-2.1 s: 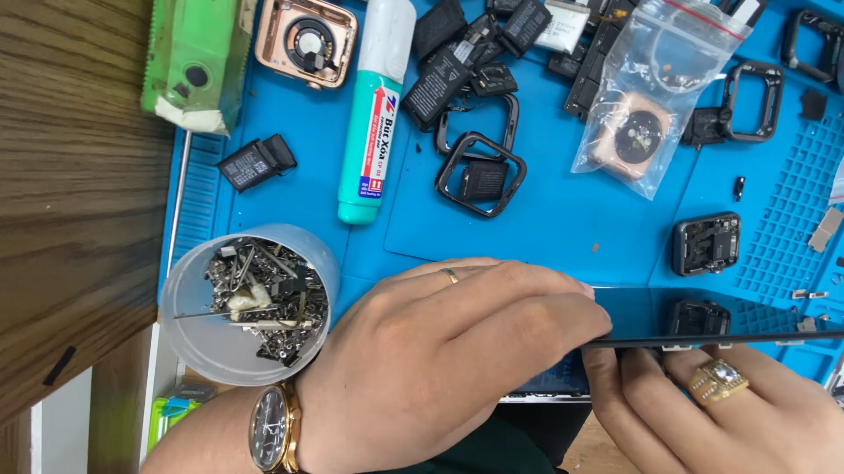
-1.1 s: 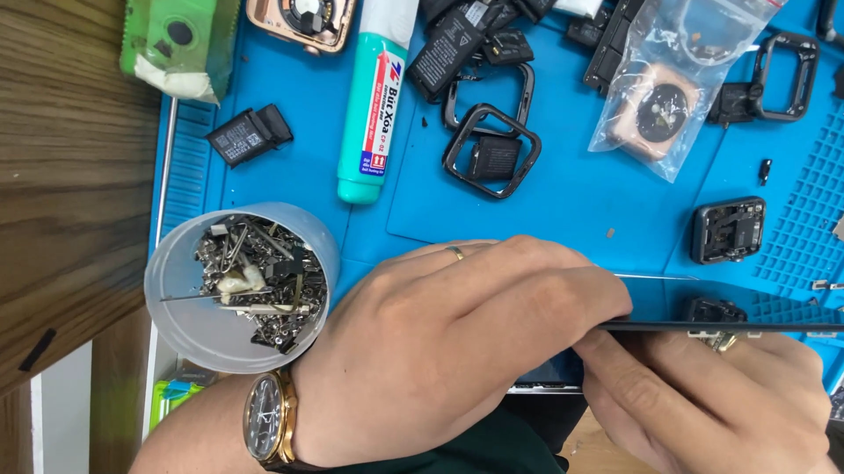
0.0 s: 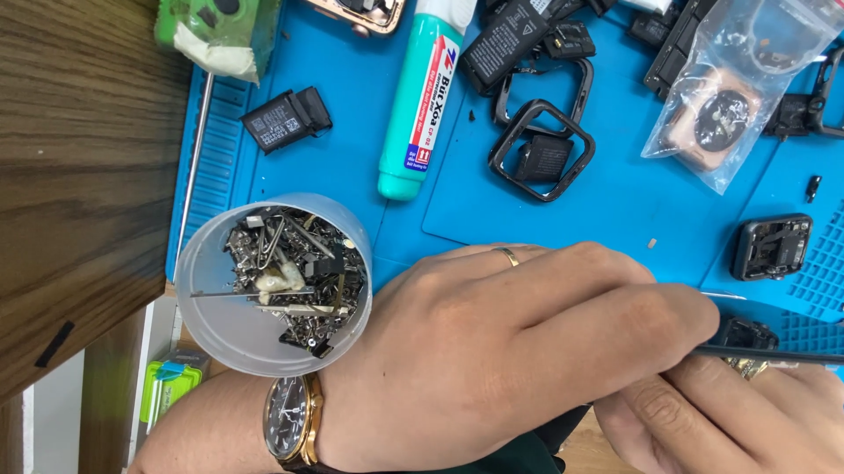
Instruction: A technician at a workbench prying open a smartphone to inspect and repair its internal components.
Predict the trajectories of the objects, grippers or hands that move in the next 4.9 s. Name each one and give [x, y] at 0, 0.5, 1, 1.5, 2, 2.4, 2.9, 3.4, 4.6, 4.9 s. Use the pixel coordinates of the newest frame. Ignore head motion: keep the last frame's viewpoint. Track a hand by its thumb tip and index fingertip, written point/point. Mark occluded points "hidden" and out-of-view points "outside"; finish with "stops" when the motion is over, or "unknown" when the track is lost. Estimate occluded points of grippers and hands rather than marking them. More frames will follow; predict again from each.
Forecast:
smartphone with black screen and white frame: [732, 337] [741, 349] [700, 335] [716, 336] [727, 332] [653, 303] [647, 303] [635, 305] [646, 321] [646, 326]
left hand: [679, 438]/[701, 323] [689, 464]/[704, 326] [595, 322]/[695, 322] [598, 329]/[710, 314] [585, 401]/[722, 321] [573, 344]/[694, 344] [633, 418]/[698, 327] [583, 332]/[697, 336] [609, 455]/[673, 323] [623, 439]/[690, 321]
right hand: [602, 401]/[627, 374] [609, 428]/[605, 388] [623, 391]/[611, 357] [616, 436]/[607, 355] [635, 338]/[629, 326] [628, 370]/[623, 347] [642, 372]/[624, 348] [605, 379]/[604, 361] [568, 410]/[590, 392] [546, 440]/[577, 391]

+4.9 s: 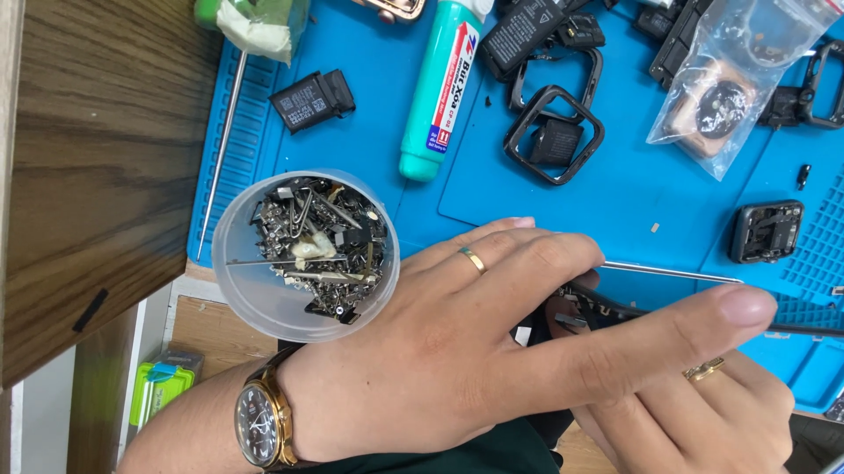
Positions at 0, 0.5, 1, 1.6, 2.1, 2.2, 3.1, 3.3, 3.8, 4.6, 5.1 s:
left hand: [629, 396]/[691, 279] [607, 386]/[668, 288] [603, 381]/[667, 298] [608, 366]/[692, 301] [605, 354]/[694, 302] [604, 350]/[692, 302] [592, 327]/[688, 308] [596, 337]/[691, 306] [592, 328]/[688, 307] [552, 282]/[693, 316] [559, 298]/[695, 318]
right hand: [551, 415]/[578, 368] [575, 380]/[606, 369] [573, 378]/[595, 355] [570, 375]/[592, 366] [554, 436]/[564, 362] [553, 434]/[569, 366] [569, 351]/[592, 355] [571, 344]/[588, 344] [601, 319]/[642, 386] [573, 340]/[610, 340] [583, 348]/[626, 371]

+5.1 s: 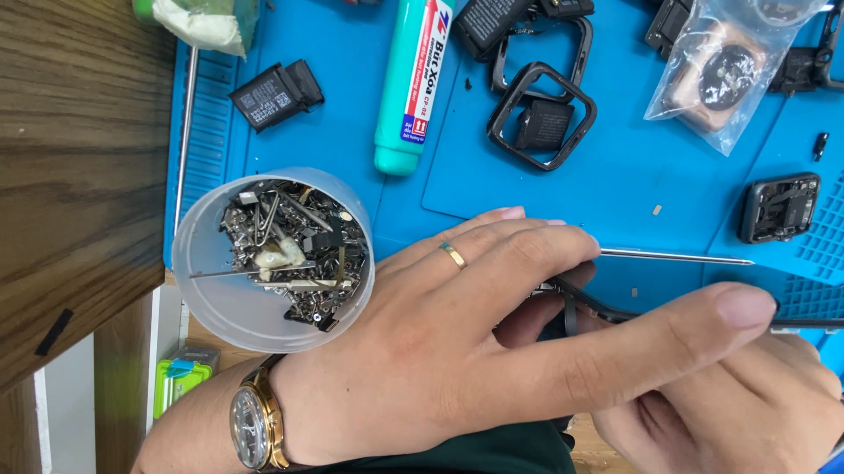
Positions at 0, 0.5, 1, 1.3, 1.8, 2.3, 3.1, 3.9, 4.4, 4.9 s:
smartphone with black screen and white frame: [653, 292] [652, 293] [654, 292] [655, 291] [656, 294] [655, 287] [657, 291] [663, 287] [677, 287] [681, 318]
left hand: [559, 291]/[704, 311] [553, 276]/[704, 312] [551, 278]/[702, 318] [549, 280]/[707, 320] [561, 280]/[707, 313] [550, 293]/[696, 333] [553, 276]/[710, 310] [599, 335]/[713, 300] [634, 406]/[709, 309] [624, 394]/[691, 334]
right hand: [589, 338]/[634, 360] [596, 321]/[641, 387] [617, 336]/[638, 393] [624, 330]/[661, 411] [598, 348]/[639, 378] [598, 357]/[625, 338] [595, 373]/[620, 341] [603, 380]/[623, 358] unknown

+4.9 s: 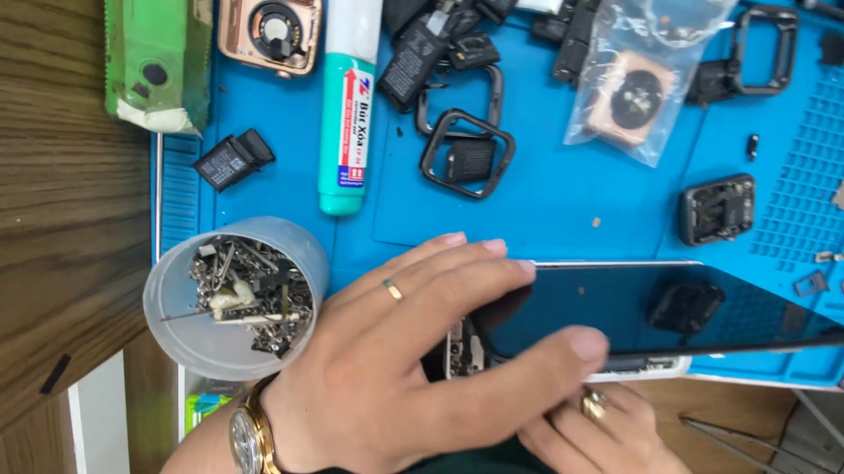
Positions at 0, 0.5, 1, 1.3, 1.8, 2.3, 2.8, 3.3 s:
smartphone with black screen and white frame: [633, 319] [592, 340] [563, 331] [465, 278] outside outside outside outside
left hand: [538, 394]/[580, 335] [505, 413]/[568, 309] [506, 399]/[531, 271] [373, 371]/[454, 241] outside outside outside outside
right hand: [556, 422]/[520, 413] [563, 388]/[560, 379] [576, 384]/[568, 370] [585, 406]/[579, 389] [655, 458]/outside outside outside [498, 459]/[476, 465]

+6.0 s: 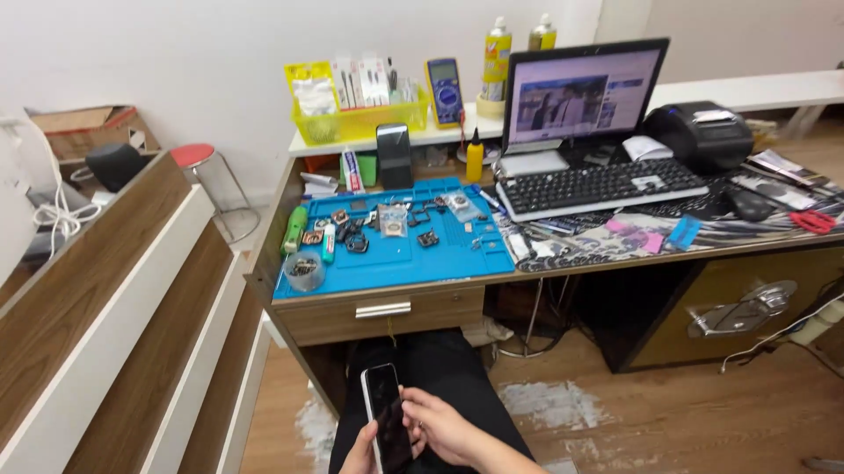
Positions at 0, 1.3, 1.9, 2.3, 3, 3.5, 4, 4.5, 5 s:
smartphone with black screen and white frame: [388, 419] [388, 413] [390, 416] [391, 417] [388, 416] [386, 415] [375, 420] [367, 425] [370, 429]
left hand: [377, 427]/[408, 413] [368, 406]/[410, 403] [361, 400]/[409, 410] [364, 396]/[411, 409] [363, 391]/[407, 407] [362, 393]/[403, 404] [341, 398]/[398, 390] [322, 402]/[384, 390] [327, 402]/[388, 395]

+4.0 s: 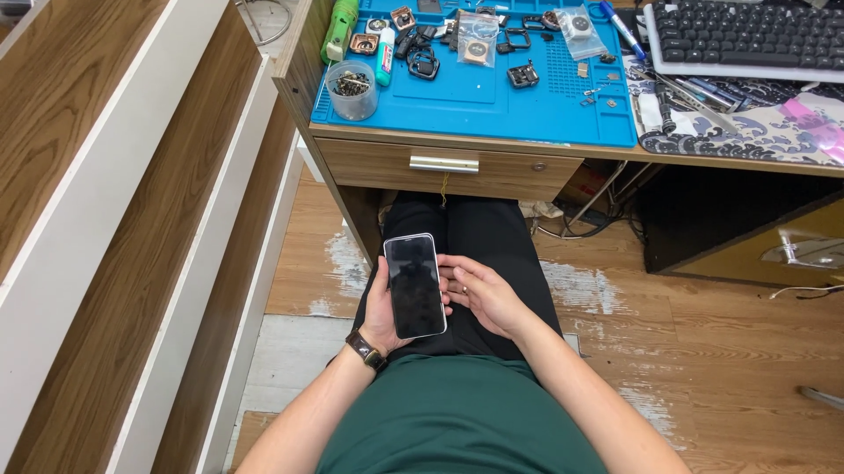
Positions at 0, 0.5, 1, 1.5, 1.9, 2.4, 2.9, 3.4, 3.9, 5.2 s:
smartphone with black screen and white frame: [414, 286] [405, 289] [407, 292] [411, 303] [405, 287] [422, 277] [427, 284] [424, 289] [423, 286] [435, 297]
left hand: [380, 256]/[443, 260] [358, 256]/[428, 257] [364, 256]/[430, 262] [362, 269]/[431, 273] [354, 255]/[419, 255] [378, 269]/[439, 245] [389, 282]/[435, 251] [388, 275]/[438, 255] [386, 276]/[435, 254] [410, 276]/[450, 265]
right hand: [455, 271]/[437, 260] [451, 270]/[431, 262] [451, 271]/[433, 262] [462, 269]/[440, 266] [457, 280]/[443, 266] [418, 329]/[434, 267] [423, 336]/[443, 276] [420, 333]/[438, 269] [422, 332]/[440, 269] [424, 341]/[449, 286]

